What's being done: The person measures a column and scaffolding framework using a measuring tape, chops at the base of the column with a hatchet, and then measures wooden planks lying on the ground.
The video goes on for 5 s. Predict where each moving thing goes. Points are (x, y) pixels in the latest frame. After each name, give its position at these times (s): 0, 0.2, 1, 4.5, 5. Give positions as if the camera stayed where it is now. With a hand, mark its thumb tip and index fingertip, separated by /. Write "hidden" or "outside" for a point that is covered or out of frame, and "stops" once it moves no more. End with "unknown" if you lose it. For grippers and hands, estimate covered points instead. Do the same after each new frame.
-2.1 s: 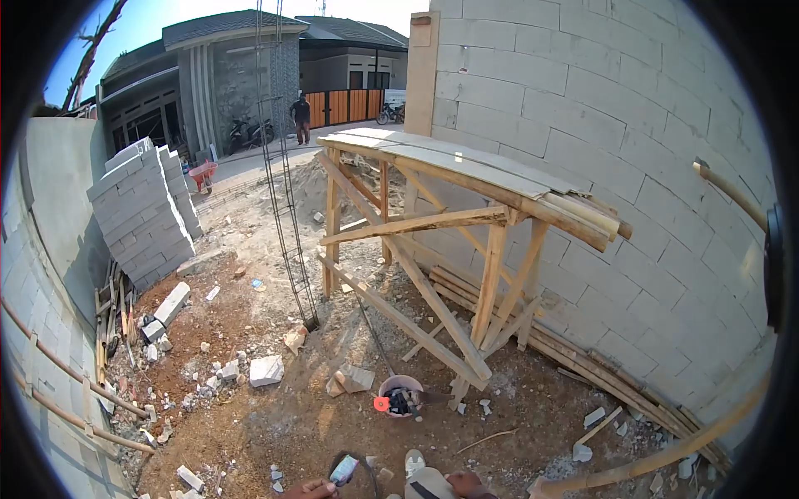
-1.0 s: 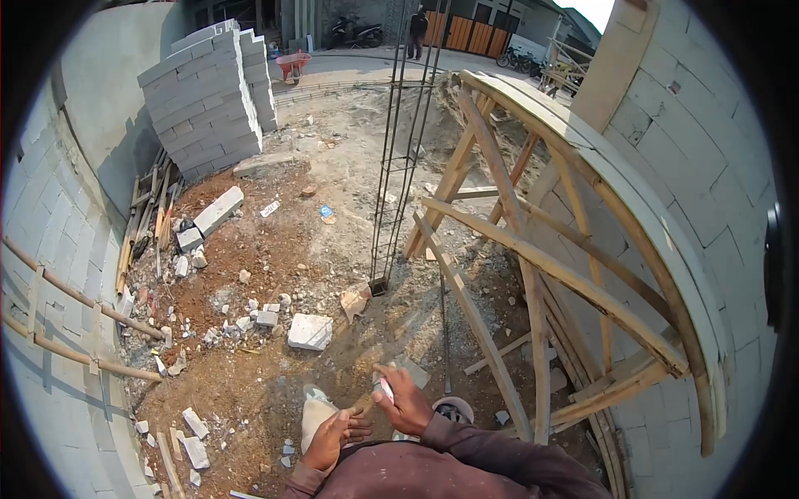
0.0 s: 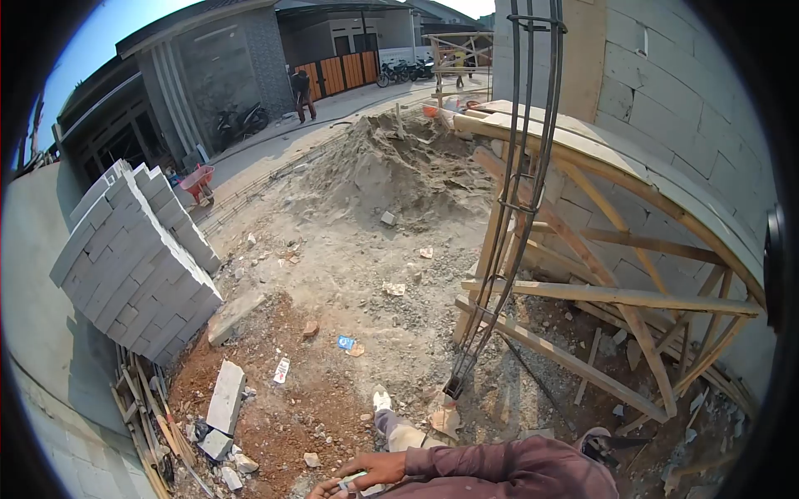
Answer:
tape measure with yellow blade: (351, 483) (309, 372) (366, 218) hidden hidden
left hand: (351, 494)/(350, 484) (305, 380)/(306, 377) (338, 169)/(337, 171) unknown
right hand: (354, 484)/(344, 479) (305, 369)/(304, 375) (370, 239)/(375, 249) unknown

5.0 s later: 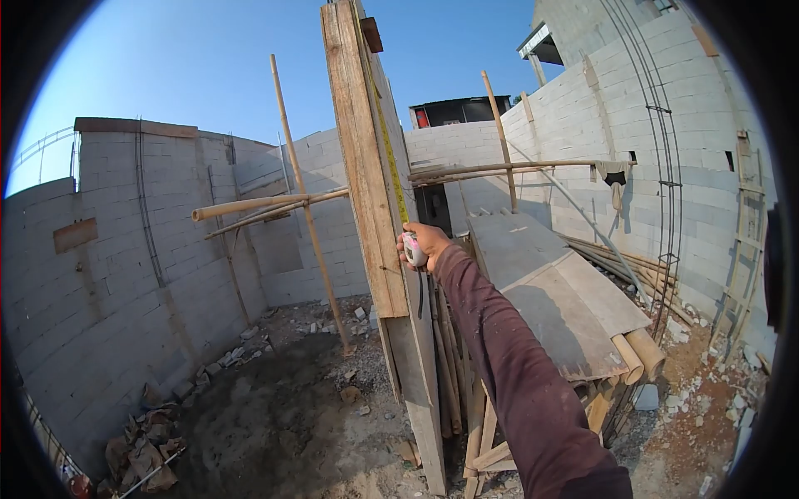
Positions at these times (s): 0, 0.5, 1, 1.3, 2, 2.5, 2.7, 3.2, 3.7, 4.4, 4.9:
tape measure with yellow blade: hidden (424, 343) (459, 481) (460, 483) hidden hidden outside outside outside outside outside

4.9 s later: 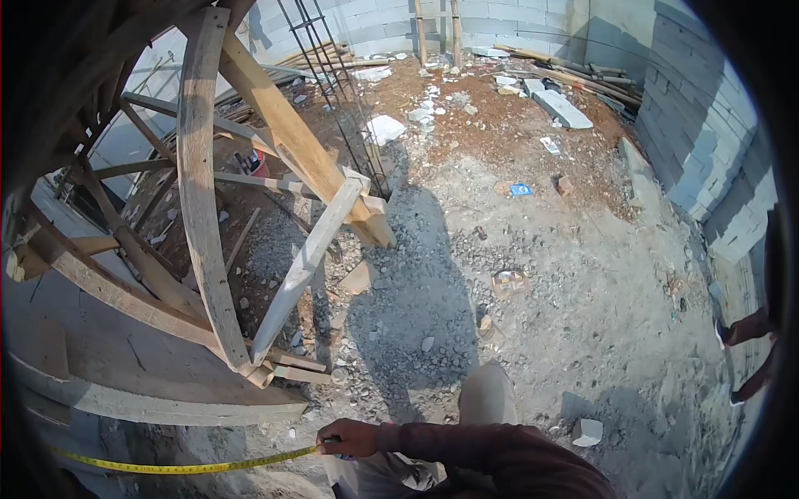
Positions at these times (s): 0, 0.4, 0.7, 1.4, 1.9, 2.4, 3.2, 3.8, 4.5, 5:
tape measure with yellow blade: (331, 443) (475, 462) (699, 405) (763, 305) (582, 76) (538, 29) hidden hidden hidden hidden
long thin steel rod: hidden hidden hidden hidden hidden hidden outside (381, 64) (337, 19) (290, 41)

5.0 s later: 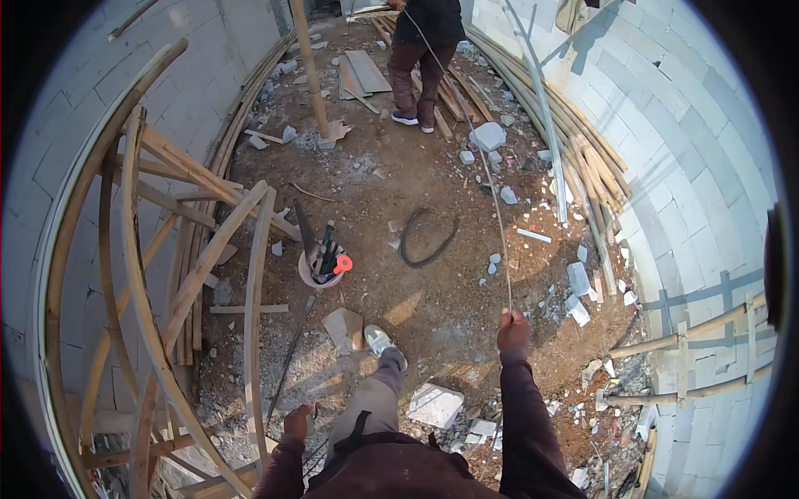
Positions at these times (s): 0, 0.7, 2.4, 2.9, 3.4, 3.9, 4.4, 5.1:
tape measure with yellow blade: hidden hidden hidden (372, 104) (377, 150) (382, 195) (350, 203) (340, 234)
long thin steel rod: (504, 256) (438, 91) hidden (507, 91) (450, 181) (410, 244) (391, 259) (401, 229)
left hand: (308, 411)/(310, 412) (293, 305)/(298, 319) unknown
right hand: (506, 309)/(508, 319) (467, 179)/(471, 193) unknown

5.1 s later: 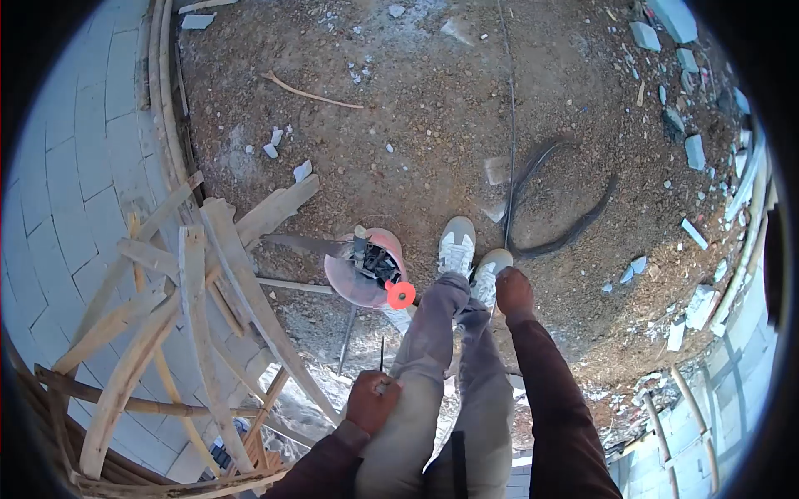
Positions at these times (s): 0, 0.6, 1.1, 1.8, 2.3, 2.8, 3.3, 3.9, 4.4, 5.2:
tape measure with yellow blade: (381, 388) (397, 410) (419, 423) hidden hidden outside hidden hidden (374, 496) hidden
long thin steel rod: (511, 187) (455, 417) (455, 417) (455, 417) (455, 417) (455, 417) (455, 417) hidden hidden hidden
hatchet with black-wrapped wooden handle: (361, 247) (364, 278) (385, 325) (423, 443) (439, 487) (457, 481) outside hidden hidden (315, 477)
left hand: (399, 383)/(390, 383) (404, 402)/(403, 405) (421, 422)/(425, 420) outside/(547, 492) outside outside outside outside/(388, 497) (363, 495)/(369, 491) (321, 483)/(324, 480)
right hand: (495, 276)/(499, 275) (369, 289)/(379, 290) (429, 339)/(419, 318) (633, 430)/(649, 414) (455, 492)/(458, 490) (455, 487)/(455, 481) outside outside/(413, 498) outside/(401, 495) (320, 482)/(324, 480)

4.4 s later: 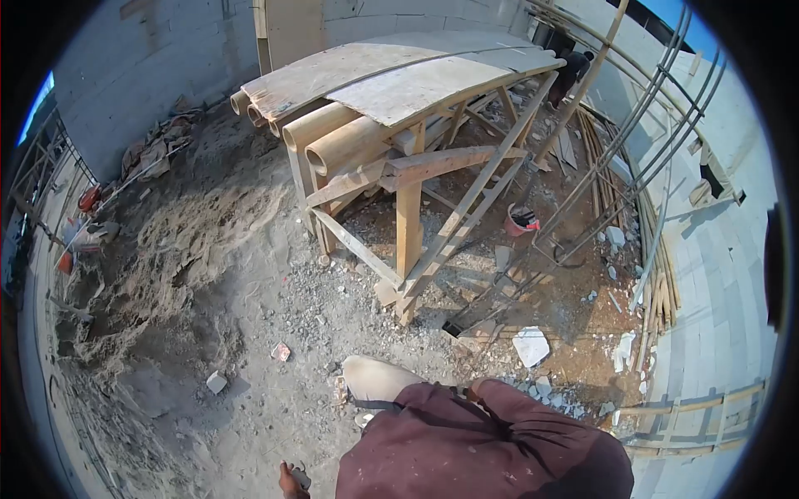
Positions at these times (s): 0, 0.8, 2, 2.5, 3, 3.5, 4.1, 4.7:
tape measure with yellow blade: (300, 478) hidden (212, 133) (219, 125) (227, 116) (235, 107) (232, 127) (200, 159)
hatchet with black-wrapped wooden handle: hidden (301, 307) (209, 140) (212, 125) (217, 110) (222, 93) (217, 141) (199, 159)
wooden scaffold with plywood top: (412, 143) (412, 143) (412, 143) (409, 136) (405, 125) (397, 103) (368, 125) (347, 113)
left hand: (280, 460)/(293, 463) (203, 372)/(208, 377) (190, 119)/(213, 111) unknown
right hand: (471, 397)/(473, 394) (307, 318)/(319, 321) (295, 145)/(346, 128) unknown

